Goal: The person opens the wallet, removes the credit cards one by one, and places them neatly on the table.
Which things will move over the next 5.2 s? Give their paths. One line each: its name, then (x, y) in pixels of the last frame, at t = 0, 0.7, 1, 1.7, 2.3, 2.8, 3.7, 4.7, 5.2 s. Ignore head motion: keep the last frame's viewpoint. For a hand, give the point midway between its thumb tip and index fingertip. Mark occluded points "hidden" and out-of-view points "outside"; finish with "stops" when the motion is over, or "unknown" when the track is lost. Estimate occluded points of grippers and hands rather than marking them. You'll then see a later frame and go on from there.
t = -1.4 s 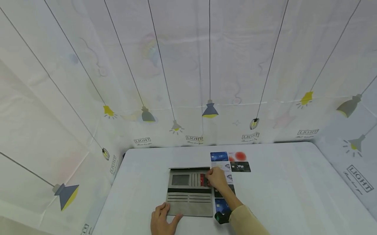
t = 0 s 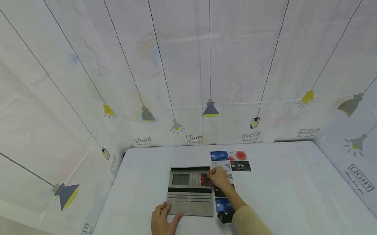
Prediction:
plain black card: (208, 180) (208, 181) (208, 181) (210, 180) (213, 180) (215, 181) (246, 172) (243, 178) (243, 177)
right hand: (213, 174) (211, 174) (211, 175) (215, 174) (221, 175) (224, 176) (258, 169) (257, 175) (257, 176)

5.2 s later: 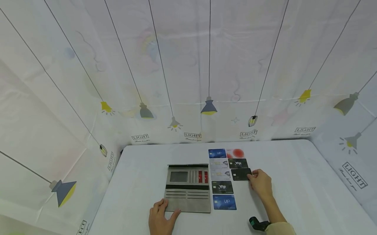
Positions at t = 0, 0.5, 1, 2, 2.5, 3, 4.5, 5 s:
right hand: (254, 173) (252, 170) (240, 166) (226, 171) (217, 169) (210, 170) (204, 171) (206, 170)

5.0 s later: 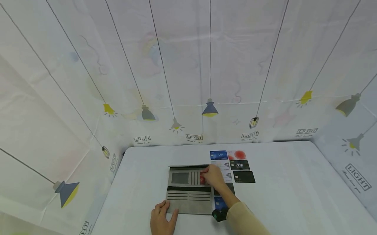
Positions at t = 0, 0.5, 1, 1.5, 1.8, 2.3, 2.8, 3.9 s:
red VIP card: (203, 178) (205, 178) (206, 178) (208, 178) (210, 178) (216, 176) (225, 181) (245, 188)
right hand: (208, 172) (212, 171) (212, 174) (218, 173) (220, 172) (227, 171) (236, 175) (258, 182)

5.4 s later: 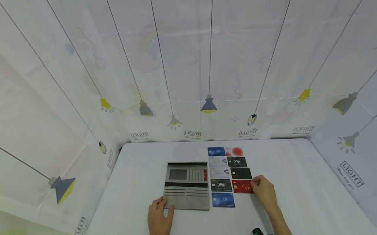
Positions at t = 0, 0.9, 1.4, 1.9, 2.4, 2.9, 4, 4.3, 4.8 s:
right hand: (255, 181) (222, 168) (214, 169) (210, 170) (209, 173) (209, 172) (211, 169) stops

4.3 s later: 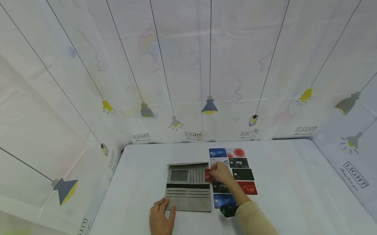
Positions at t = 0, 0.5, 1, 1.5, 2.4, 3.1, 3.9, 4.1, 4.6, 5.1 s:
red VIP card: (209, 176) (209, 175) (213, 176) (215, 176) (220, 176) (236, 186) (250, 202) (249, 202) stops
right hand: (214, 169) (215, 171) (219, 171) (221, 171) (231, 170) (248, 180) (262, 195) (262, 196) (261, 194) (251, 181)

